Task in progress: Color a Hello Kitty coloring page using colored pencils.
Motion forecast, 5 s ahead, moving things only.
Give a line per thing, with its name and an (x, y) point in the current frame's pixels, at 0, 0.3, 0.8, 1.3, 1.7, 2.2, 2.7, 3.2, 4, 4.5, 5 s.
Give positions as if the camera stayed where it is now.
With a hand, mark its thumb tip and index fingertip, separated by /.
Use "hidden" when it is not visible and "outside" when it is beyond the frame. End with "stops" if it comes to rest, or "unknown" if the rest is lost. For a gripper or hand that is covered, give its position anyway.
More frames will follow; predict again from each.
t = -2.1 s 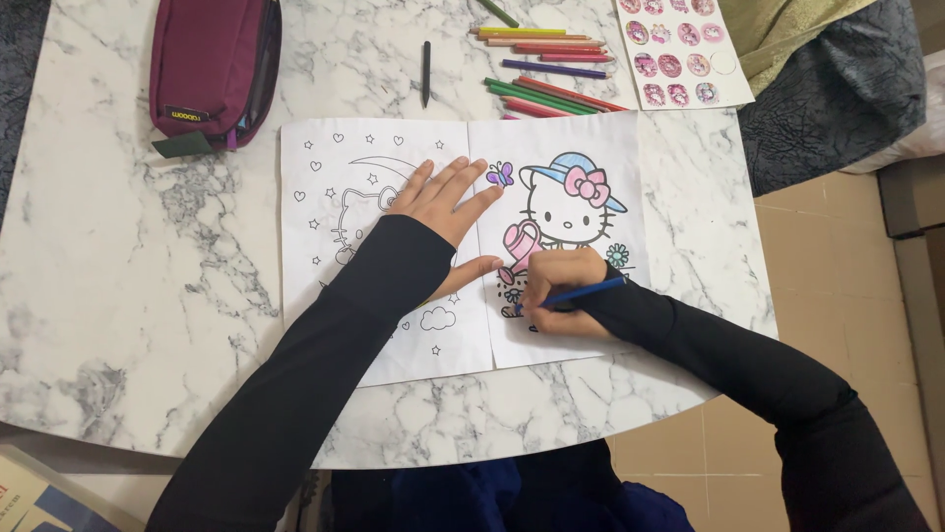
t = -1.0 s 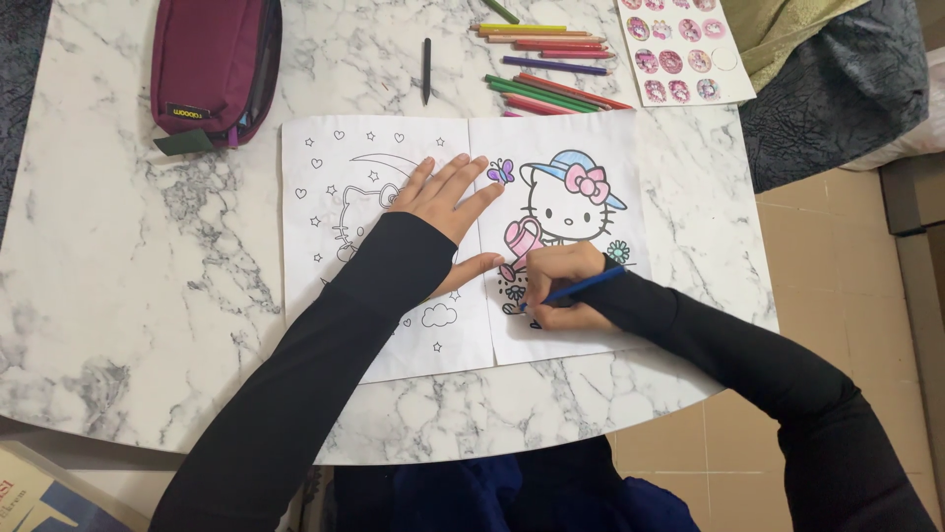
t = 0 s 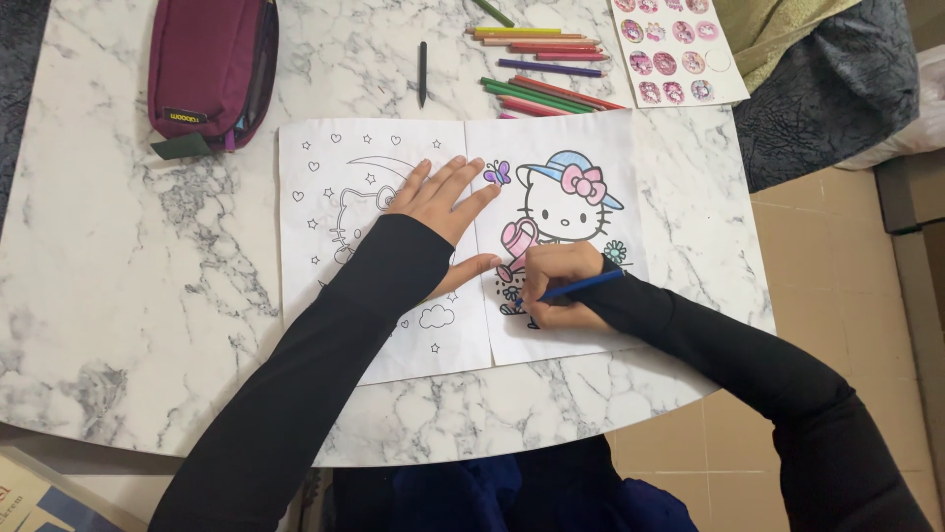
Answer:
blue colored pencil: (582, 285) (578, 286) (589, 292) (592, 343) (592, 347) (593, 347) (592, 348) (652, 268) (557, 56) stops
peach colored pencil: (540, 41) (540, 41) (540, 41) (540, 41) (540, 41) (540, 41) (540, 41) (540, 41) (561, 30) (566, 22) (653, 49)
right hand: (527, 304)/(538, 306) (527, 304)/(544, 307) (537, 294)/(545, 294) (541, 329)/(556, 326) (540, 328)/(555, 327) (541, 327)/(559, 324) (540, 331)/(559, 333) (604, 249)/(610, 247) (603, 43)/(598, 32) (622, 36)/(610, 20) (628, 5)/outside

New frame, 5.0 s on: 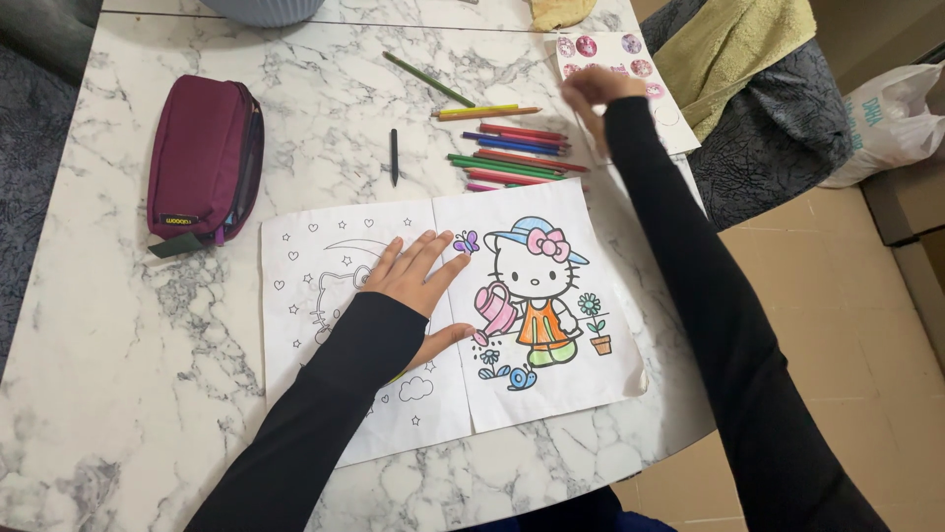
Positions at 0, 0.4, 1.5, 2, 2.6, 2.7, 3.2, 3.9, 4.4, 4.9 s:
peach colored pencil: (586, 133) (596, 194) (612, 200) (522, 132) (522, 146) stops
pink colored pencil: (506, 177) (506, 177) (506, 177) (506, 177) (522, 177) (544, 177) (559, 231) (569, 261) stops
left hand: (474, 326)/(465, 256) (473, 339)/(473, 278) (497, 351)/(477, 260) (504, 362)/(487, 269) (505, 354)/(484, 263) (507, 354)/(485, 263) (503, 352)/(481, 264) (505, 355)/(472, 259) stops
right hand: (564, 95)/(567, 89) (524, 218)/(533, 219) (566, 184)/(554, 189) (564, 149)/(554, 132) (541, 177)/(542, 169) (551, 168)/(555, 153) (558, 223)/(531, 238) (539, 275)/(550, 273) (540, 263)/(552, 268) (534, 266)/(554, 267)

